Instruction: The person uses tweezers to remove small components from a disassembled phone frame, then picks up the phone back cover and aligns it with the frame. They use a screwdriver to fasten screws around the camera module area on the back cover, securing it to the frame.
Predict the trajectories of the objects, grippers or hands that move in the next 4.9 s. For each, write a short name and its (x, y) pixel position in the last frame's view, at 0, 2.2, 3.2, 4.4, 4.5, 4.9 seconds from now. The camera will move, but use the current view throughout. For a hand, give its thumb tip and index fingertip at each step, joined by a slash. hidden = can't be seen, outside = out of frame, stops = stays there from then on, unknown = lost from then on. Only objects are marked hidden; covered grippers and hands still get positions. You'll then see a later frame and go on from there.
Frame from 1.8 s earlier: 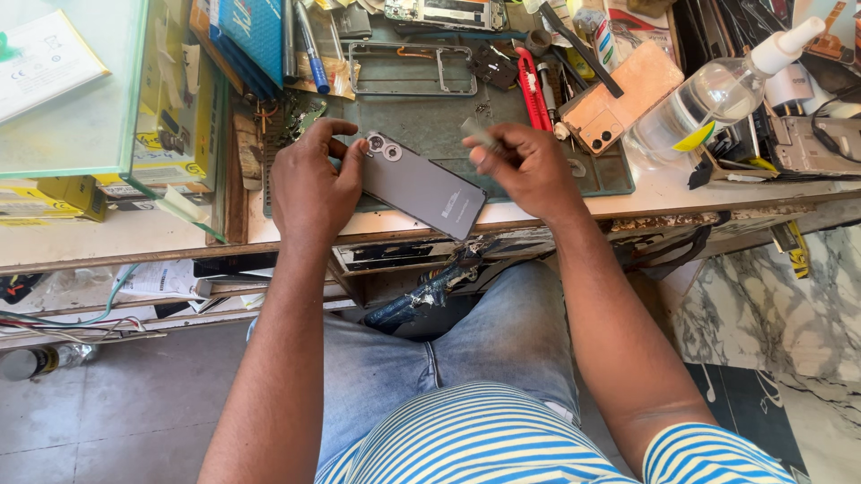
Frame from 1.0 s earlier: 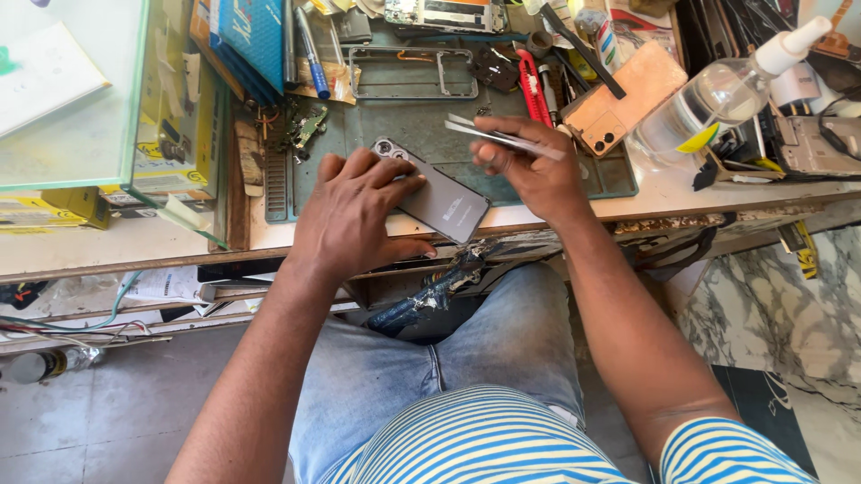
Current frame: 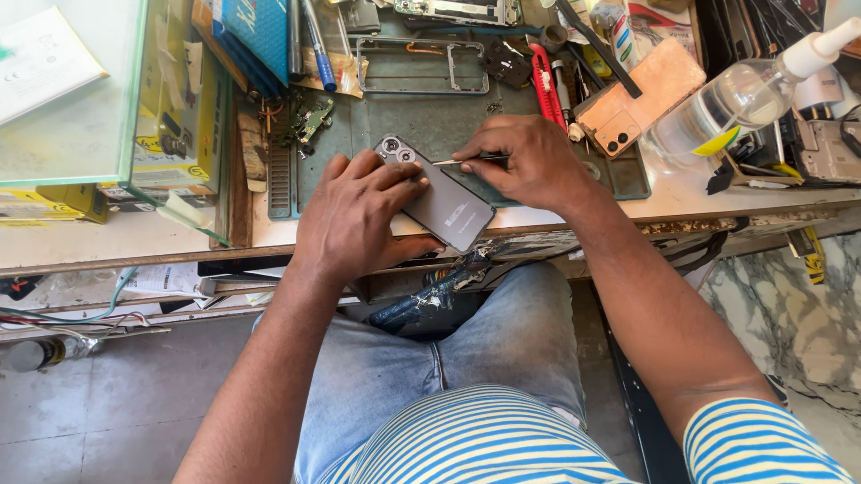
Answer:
gray smartphone: (433, 194) (420, 191) (420, 218) (416, 228) stops
metal tweezers: (478, 160) (454, 138) (474, 171) (477, 187) (477, 192) (473, 202)
left hand: (431, 251)/(420, 184) (411, 224)/(411, 177) (397, 252)/(405, 217) (381, 239)/(401, 221) (385, 238)/(400, 222) (386, 229)/(396, 219)
right hand: (464, 170)/(462, 158) (443, 147)/(446, 139) (463, 188)/(456, 171) (463, 201)/(458, 180) (463, 210)/(459, 189) (465, 203)/(465, 196)

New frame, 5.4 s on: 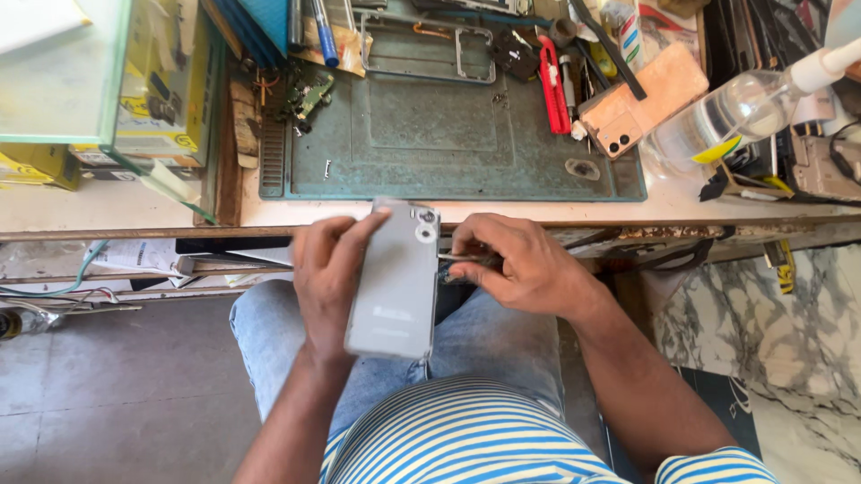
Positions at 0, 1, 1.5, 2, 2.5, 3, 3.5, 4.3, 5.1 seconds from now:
gray smartphone: (396, 280) (409, 272) (419, 167) (421, 171) (419, 172) stops
metal tweezers: (478, 259) (488, 265) (499, 173) (487, 184) (490, 186) (489, 188) (483, 182) (479, 183) (489, 188)
left hand: (382, 257)/(382, 206) (394, 266)/(398, 238) (411, 152)/(406, 131) (409, 162)/(405, 139) (407, 164)/(406, 139) stops
right hand: (459, 267)/(466, 250) (474, 274)/(480, 257) (482, 176)/(492, 166) (481, 176)/(477, 168) (471, 187)/(480, 175) (469, 188)/(476, 171) (473, 174)/(470, 168) (469, 181)/(467, 166) (464, 185)/(474, 169)

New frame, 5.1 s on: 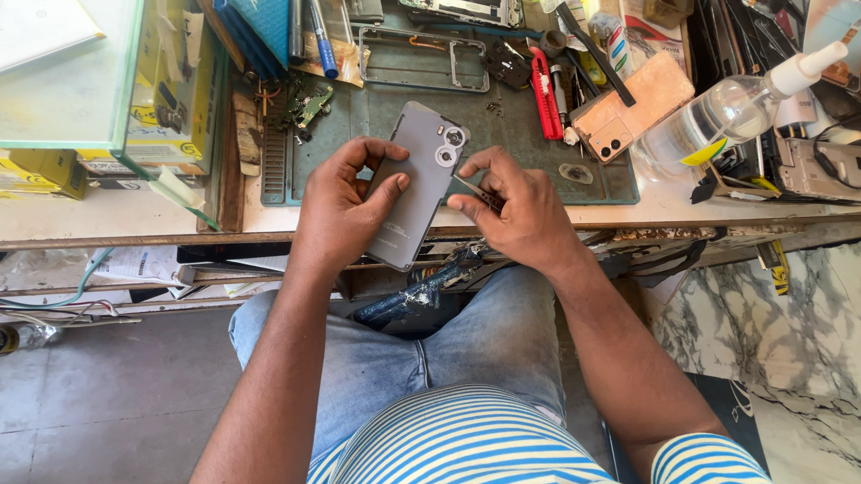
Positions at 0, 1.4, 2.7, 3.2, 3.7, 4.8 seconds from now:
metal tweezers: (484, 196) (475, 185) (483, 189) (475, 181) (486, 176) (485, 174)
right hand: (460, 194)/(469, 178) (463, 180)/(467, 173) (460, 189)/(475, 177) (469, 174)/(465, 169) (466, 173)/(473, 169) (463, 171)/(473, 154)

